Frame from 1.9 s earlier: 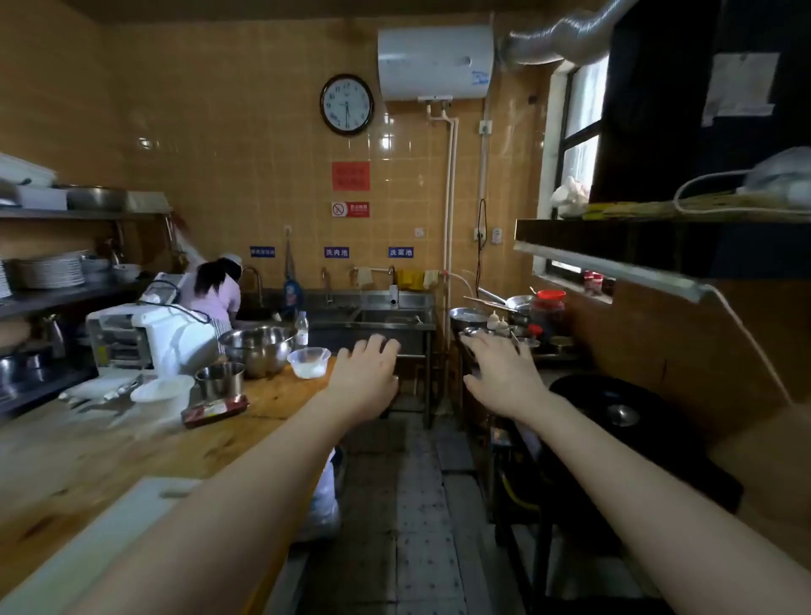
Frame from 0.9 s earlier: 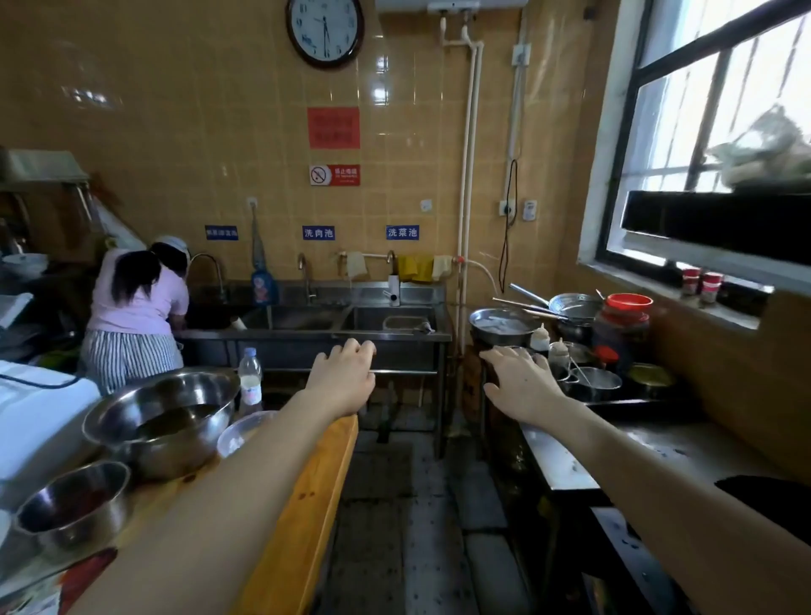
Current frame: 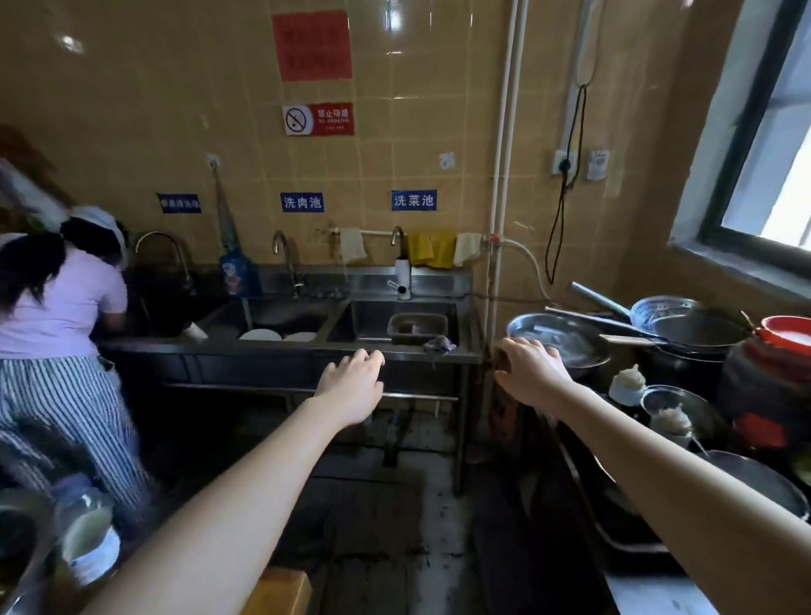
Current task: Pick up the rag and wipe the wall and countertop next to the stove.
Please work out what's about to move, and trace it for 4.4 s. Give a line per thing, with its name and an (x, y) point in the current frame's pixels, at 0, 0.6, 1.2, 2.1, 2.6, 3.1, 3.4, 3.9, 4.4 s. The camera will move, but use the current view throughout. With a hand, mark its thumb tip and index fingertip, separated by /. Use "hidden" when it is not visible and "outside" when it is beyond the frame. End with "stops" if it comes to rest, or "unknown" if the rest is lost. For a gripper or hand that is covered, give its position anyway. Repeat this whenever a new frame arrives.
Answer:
gray rag: (438, 345) (438, 345) (438, 345) (431, 345) (472, 335) (580, 354) (667, 421) outside outside
left hand: (380, 377)/(380, 361) (401, 332)/(400, 324) (400, 334)/(399, 330) (401, 337)/(401, 335) (432, 333)/(435, 331) (520, 341)/(525, 338) (603, 382)/(608, 376) (764, 481)/(774, 478) outside
right hand: (499, 371)/(494, 349) (480, 335)/(478, 323) (440, 334)/(442, 326) (440, 345)/(435, 340) (482, 338)/(475, 331) (584, 369)/(577, 353) (685, 437)/(678, 416) outside outside

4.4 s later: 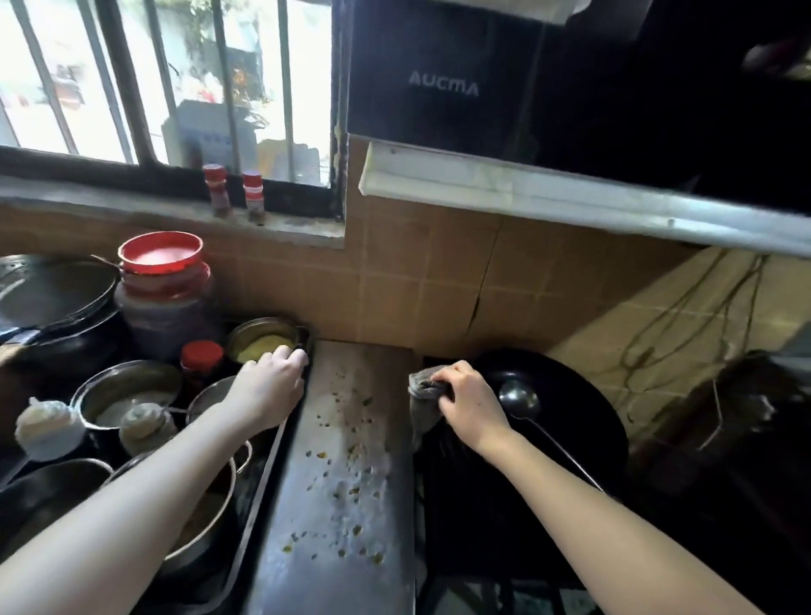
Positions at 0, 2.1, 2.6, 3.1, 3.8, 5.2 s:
gray rag: (424, 398) hidden (488, 257) (532, 277) (467, 285) (528, 259)
left hand: (302, 374)/(300, 361) (439, 321)/(428, 304) (444, 330)/(436, 318) (477, 343)/(468, 332) (452, 359)/(443, 351) (510, 345)/(500, 336)

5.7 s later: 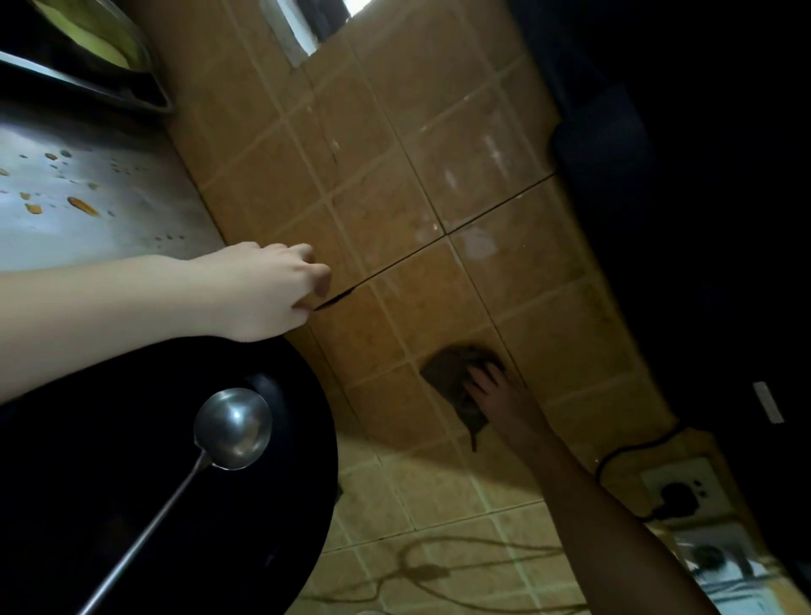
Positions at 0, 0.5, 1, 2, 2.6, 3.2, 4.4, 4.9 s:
gray rag: (459, 378) (472, 235) (524, 335) (467, 198) (527, 336) (552, 410) (365, 228) (376, 297)
left hand: (323, 302)/(336, 284) (334, 248)/(347, 231) (372, 287)/(387, 269) (311, 238)/(325, 221) (403, 346)/(408, 329) (394, 368)/(403, 350) (210, 220)/(218, 213) (257, 292)/(265, 283)
right hand: (481, 398)/(462, 374) (492, 270)/(475, 230) (548, 371)/(525, 330) (481, 228)/(468, 195) (553, 372)/(531, 336) (579, 455)/(549, 412) (377, 249)/(370, 232) (391, 325)/(381, 299)

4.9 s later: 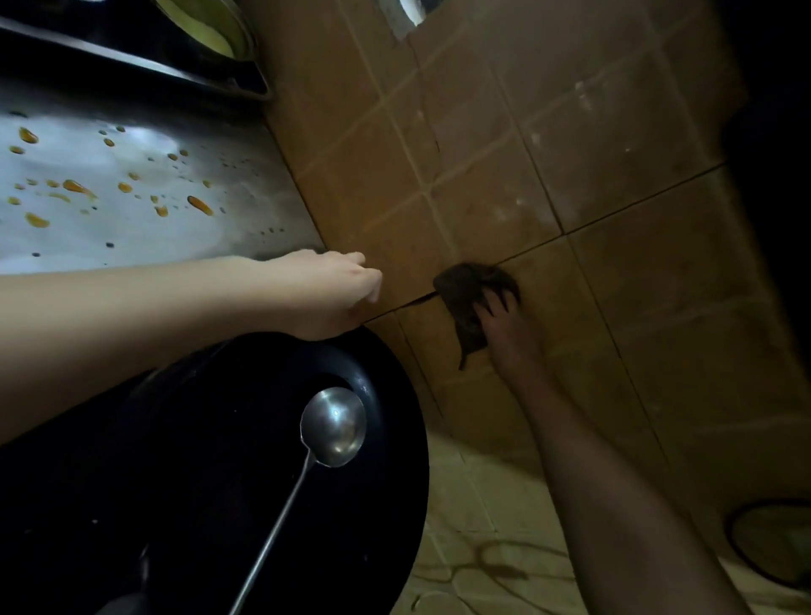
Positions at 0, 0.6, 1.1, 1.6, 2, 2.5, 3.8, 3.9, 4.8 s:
gray rag: (471, 299) (541, 412) (590, 466) (539, 339) (484, 269) (432, 358) (467, 376) (480, 386) (521, 489)
left hand: (368, 310)/(373, 298) (443, 402)/(447, 383) (449, 397)/(453, 377) (394, 310)/(399, 293) (328, 246)/(333, 238) (329, 284)/(338, 272) (318, 295)/(329, 280) (317, 287)/(328, 270) (233, 416)/(281, 375)
right hand: (487, 331)/(477, 302) (563, 452)/(548, 413) (623, 522)/(602, 478) (567, 373)/(546, 335) (503, 299)/(488, 268) (445, 378)/(432, 357) (481, 396)/(467, 374) (497, 409)/(481, 382) (542, 531)/(527, 483)

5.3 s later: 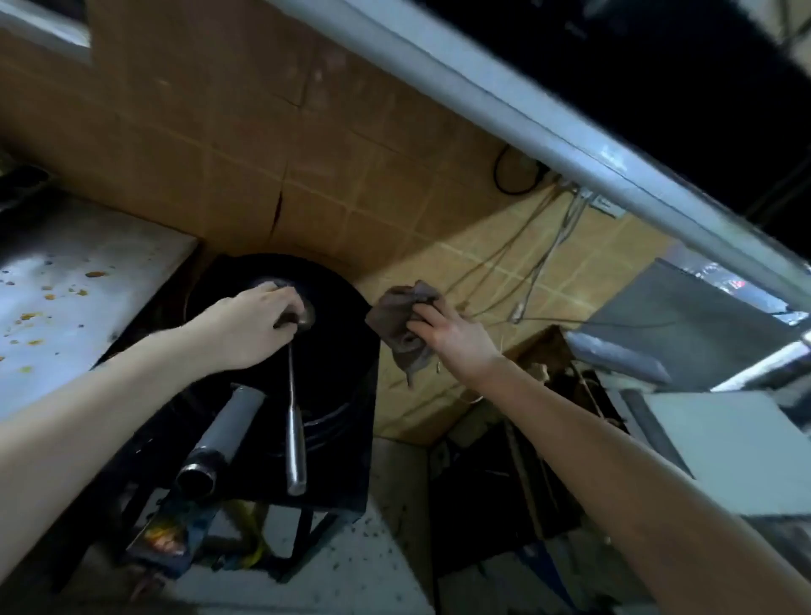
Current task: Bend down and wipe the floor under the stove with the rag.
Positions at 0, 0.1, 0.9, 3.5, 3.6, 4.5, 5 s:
gray rag: (403, 323) (418, 339) (501, 401) (338, 463) (336, 463) (400, 463) (376, 466)
left hand: (299, 323)/(305, 314) (320, 337)/(326, 324) (461, 378)/(459, 368) unknown
right hand: (438, 340)/(413, 318) (449, 357)/(428, 335) (525, 425)/(504, 403) (343, 469)/(337, 458) (341, 469)/(334, 459) (405, 467)/(403, 459) (374, 472)/(374, 463)

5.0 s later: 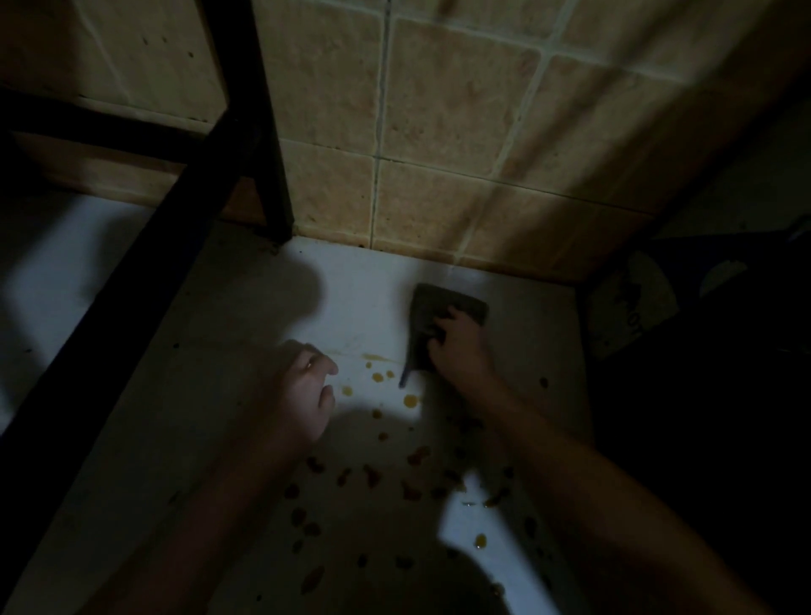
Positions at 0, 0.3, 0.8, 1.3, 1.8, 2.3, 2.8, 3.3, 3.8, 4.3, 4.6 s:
gray rag: (438, 325) (400, 343) (525, 380) (462, 379) (304, 394) (374, 407) (308, 428) (306, 474) (481, 467) (521, 524) (465, 534)
left hand: (327, 384)/(334, 370) (328, 402)/(335, 384) (320, 430)/(331, 415) (289, 471)/(298, 430) (237, 503)/(251, 468) (218, 549)/(231, 525) (206, 574)/(224, 528) (235, 545)/(248, 484) (307, 536)/(326, 497) (326, 521)/(339, 481) (283, 535)/(300, 501)
right hand: (433, 336)/(436, 318) (401, 360)/(398, 340) (524, 397)/(523, 384) (455, 402)/(457, 375) (317, 413)/(297, 392) (387, 430)/(370, 399) (319, 455)/(297, 420) (331, 493)/(300, 474) (484, 476)/(477, 454) (522, 557)/(512, 514) (463, 570)/(452, 524)

